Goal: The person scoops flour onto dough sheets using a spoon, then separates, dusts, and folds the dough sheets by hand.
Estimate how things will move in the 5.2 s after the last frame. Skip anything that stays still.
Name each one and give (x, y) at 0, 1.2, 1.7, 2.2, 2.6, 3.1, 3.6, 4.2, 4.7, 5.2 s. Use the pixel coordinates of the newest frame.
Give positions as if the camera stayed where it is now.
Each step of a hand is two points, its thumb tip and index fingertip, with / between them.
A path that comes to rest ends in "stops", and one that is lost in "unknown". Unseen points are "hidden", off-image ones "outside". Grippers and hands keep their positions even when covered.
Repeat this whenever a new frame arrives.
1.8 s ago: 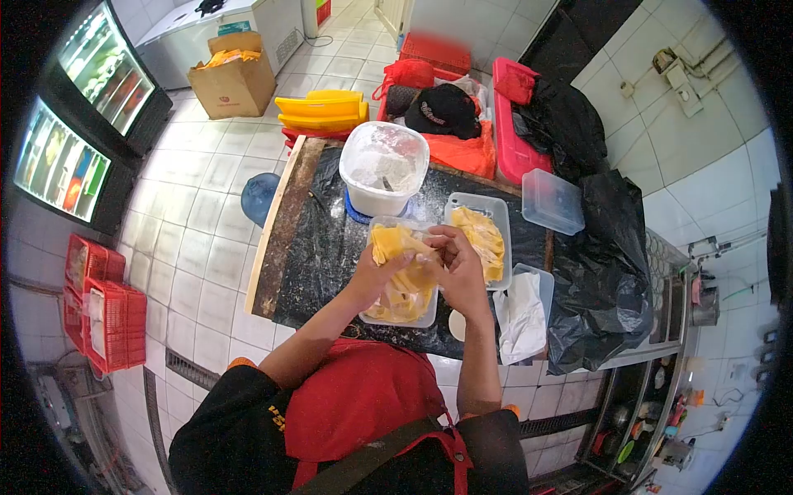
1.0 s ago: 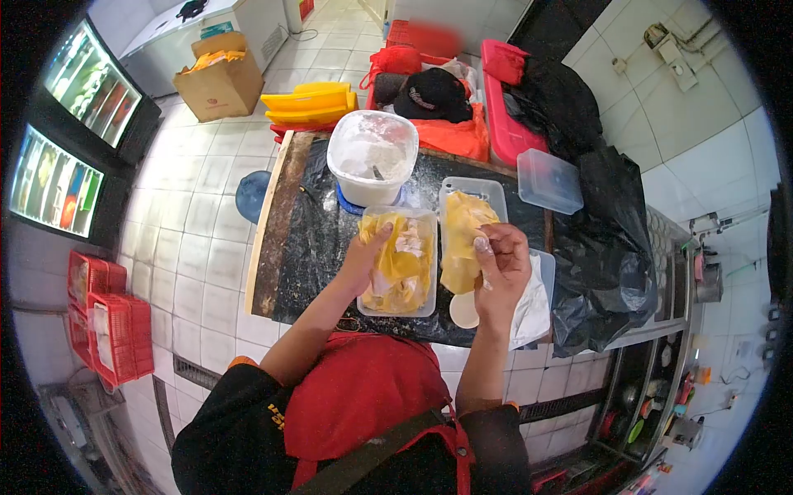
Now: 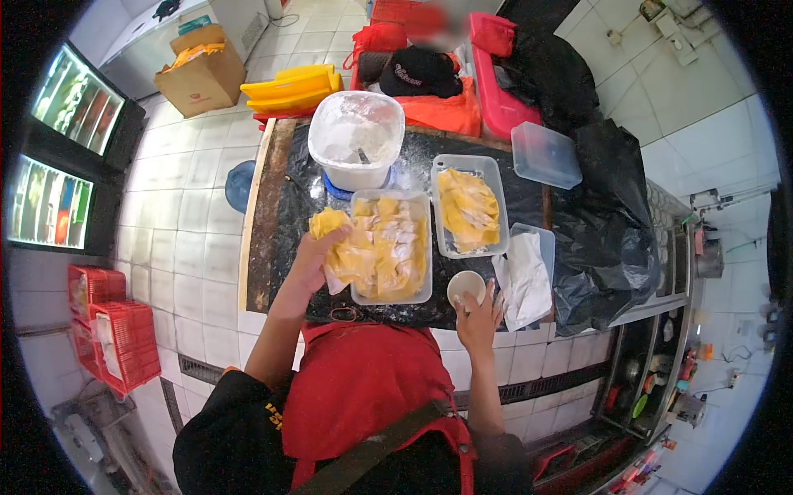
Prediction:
bunch of yellow dough sheets: (339, 245) (348, 269) (330, 247) (372, 267) (385, 269) (389, 246) (389, 263) (377, 266) (342, 289) (354, 269)
left hand: (343, 228)/(346, 224) (363, 264)/(362, 251) (324, 233)/(335, 221) (374, 263)/(381, 245) (380, 278)/(387, 260) (394, 248)/(394, 235) (401, 266)/(398, 252) (389, 280)/(388, 266) (328, 255)/(347, 247) (335, 257)/(355, 210)
right hand: (460, 306)/(471, 292) (390, 208)/(391, 196) (356, 246)/(360, 222) (395, 272)/(409, 263) (419, 277)/(435, 270) (456, 295)/(469, 286) (407, 271)/(411, 249) (399, 258)/(404, 243) (392, 220)/(393, 205) (380, 264)/(378, 230)

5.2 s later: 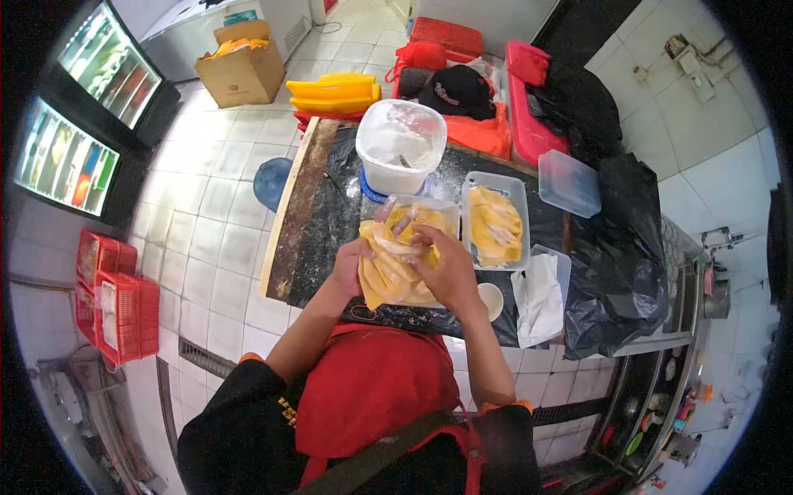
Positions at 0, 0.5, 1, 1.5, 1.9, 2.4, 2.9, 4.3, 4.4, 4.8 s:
bunch of yellow dough sheets: (388, 262) (409, 249) (408, 246) (408, 255) (408, 254) (405, 255) (408, 274) (410, 259) (412, 258) (416, 267)
left hand: (371, 248)/(393, 209) (410, 244)/(418, 240) (411, 243)/(413, 233) (414, 242)/(414, 236) (417, 245)/(417, 238) (419, 255)/(415, 243) (418, 288)/(419, 271) (420, 258)/(419, 241) (420, 258)/(420, 243) (423, 254)/(426, 246)
right hand: (414, 260)/(416, 228) (435, 240)/(441, 230) (430, 246)/(439, 230) (450, 266)/(463, 252) (473, 305)/(482, 294) (430, 263)/(429, 252) (430, 263)/(435, 252) (436, 256)/(456, 234) (431, 262)/(449, 240) (445, 272)/(456, 261)

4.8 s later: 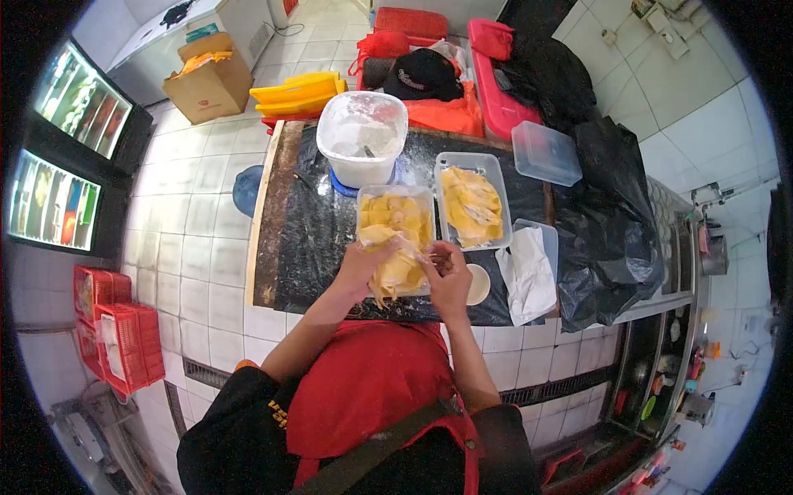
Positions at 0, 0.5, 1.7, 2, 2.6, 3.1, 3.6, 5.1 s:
bunch of yellow dough sheets: (392, 256) (397, 257) (385, 253) (378, 252) (380, 270) (342, 259) (391, 248) (383, 257)
left hand: (396, 242)/(399, 234) (405, 254)/(404, 241) (400, 253)/(398, 239) (391, 248)/(390, 238) (367, 292)/(366, 287) (312, 216)/(322, 199) (379, 239)/(398, 212) (375, 232)/(386, 211)
right hand: (421, 258)/(432, 246) (452, 274)/(461, 255) (402, 266)/(411, 238) (403, 263)/(410, 242) (398, 247)/(400, 232) (366, 264)/(376, 232) (415, 237)/(424, 221) (405, 268)/(405, 227)

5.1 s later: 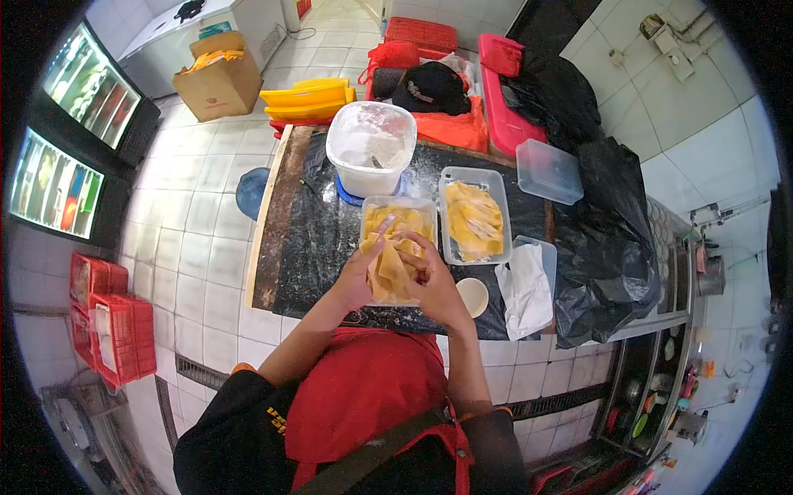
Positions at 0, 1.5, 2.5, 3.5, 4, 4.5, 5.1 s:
metal spoon: (377, 162) (377, 162) (377, 162) (377, 122) (402, 147) (433, 239) (446, 172)
bunch of yellow dough sheets: (387, 267) (380, 291) (321, 285) (256, 267) (272, 265) (287, 257) (284, 263)
left hand: (380, 242)/(391, 222) (392, 286)/(391, 279) (318, 262)/(328, 246) (252, 258)/(252, 248) (265, 259)/(269, 247) (277, 250)/(285, 235) (263, 252)/(283, 237)
right hand: (407, 279)/(409, 239) (401, 284)/(406, 271) (402, 191)/(403, 180) (364, 125)/(369, 119) (437, 150)/(435, 151) (455, 252)/(457, 244) (472, 192)/(473, 181)

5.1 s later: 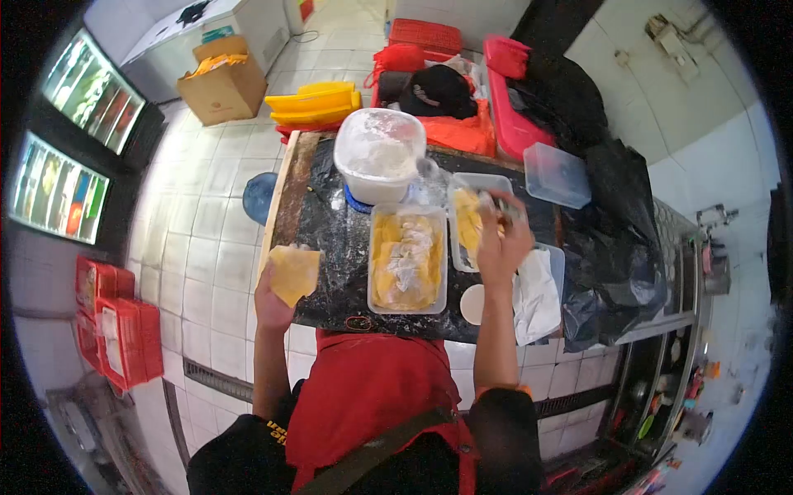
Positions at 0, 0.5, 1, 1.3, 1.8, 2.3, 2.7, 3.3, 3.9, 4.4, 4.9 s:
metal spoon: (456, 182) (392, 170) stops
bunch of yellow dough sheets: (294, 273) (285, 271) (311, 247) (351, 246) hidden hidden hidden hidden hidden hidden hidden
bunch of yellow dough sheets: (470, 220) (470, 220) (488, 212) (486, 210) (431, 247) (403, 259) (403, 249) (412, 263) (400, 265) stops
left hand: (272, 263)/(292, 247) (262, 261)/(281, 244) (287, 228)/(310, 216) (334, 239)/(353, 218) (391, 220)/(432, 218) (383, 229)/(412, 228) (418, 264)/(414, 243) (415, 274)/(416, 256) (408, 270)/(407, 256) (404, 260)/(402, 250) (408, 268)/(403, 255)
right hand: (482, 204)/(484, 192) (494, 241)/(501, 219) (489, 246)/(496, 222) (486, 248)/(493, 218) (445, 241)/(453, 220) (427, 252)/(435, 238) (434, 248)/(448, 237) (437, 272)/(448, 260) (416, 281)/(430, 261) (463, 296)/(480, 281) (421, 290)/(417, 267)

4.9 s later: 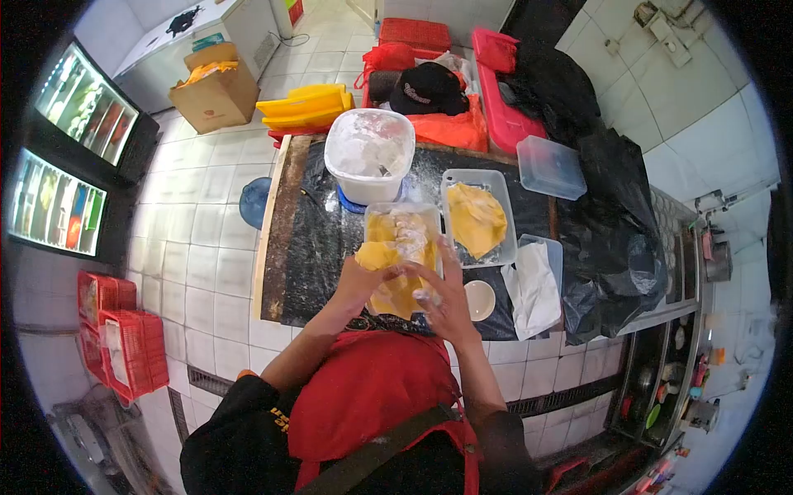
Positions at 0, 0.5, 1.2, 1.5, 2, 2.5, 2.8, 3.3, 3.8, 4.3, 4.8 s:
bunch of yellow dough sheets: (387, 270) (378, 267) (347, 280) (345, 262) (371, 254) (375, 255) (382, 272) (380, 270) (346, 291) (351, 261) (384, 255)
left hand: (401, 267)/(396, 254) (392, 266)/(389, 256) (334, 250)/(353, 245) (323, 243)/(342, 224) (384, 255)/(386, 246) (391, 260)/(390, 250) (402, 275)/(397, 252) (386, 279)/(376, 237) (364, 295)/(362, 272) (338, 245)/(363, 235) (398, 262)/(398, 246)
right hand: (415, 289)/(409, 266) (409, 273)/(412, 259) (390, 224)/(392, 210) (376, 251)/(375, 236) (403, 261)/(413, 252) (463, 307)/(474, 296) (409, 283)/(406, 264) (399, 274)/(404, 256) (392, 234)/(395, 218) (376, 262)/(382, 238) (415, 268)/(421, 254)

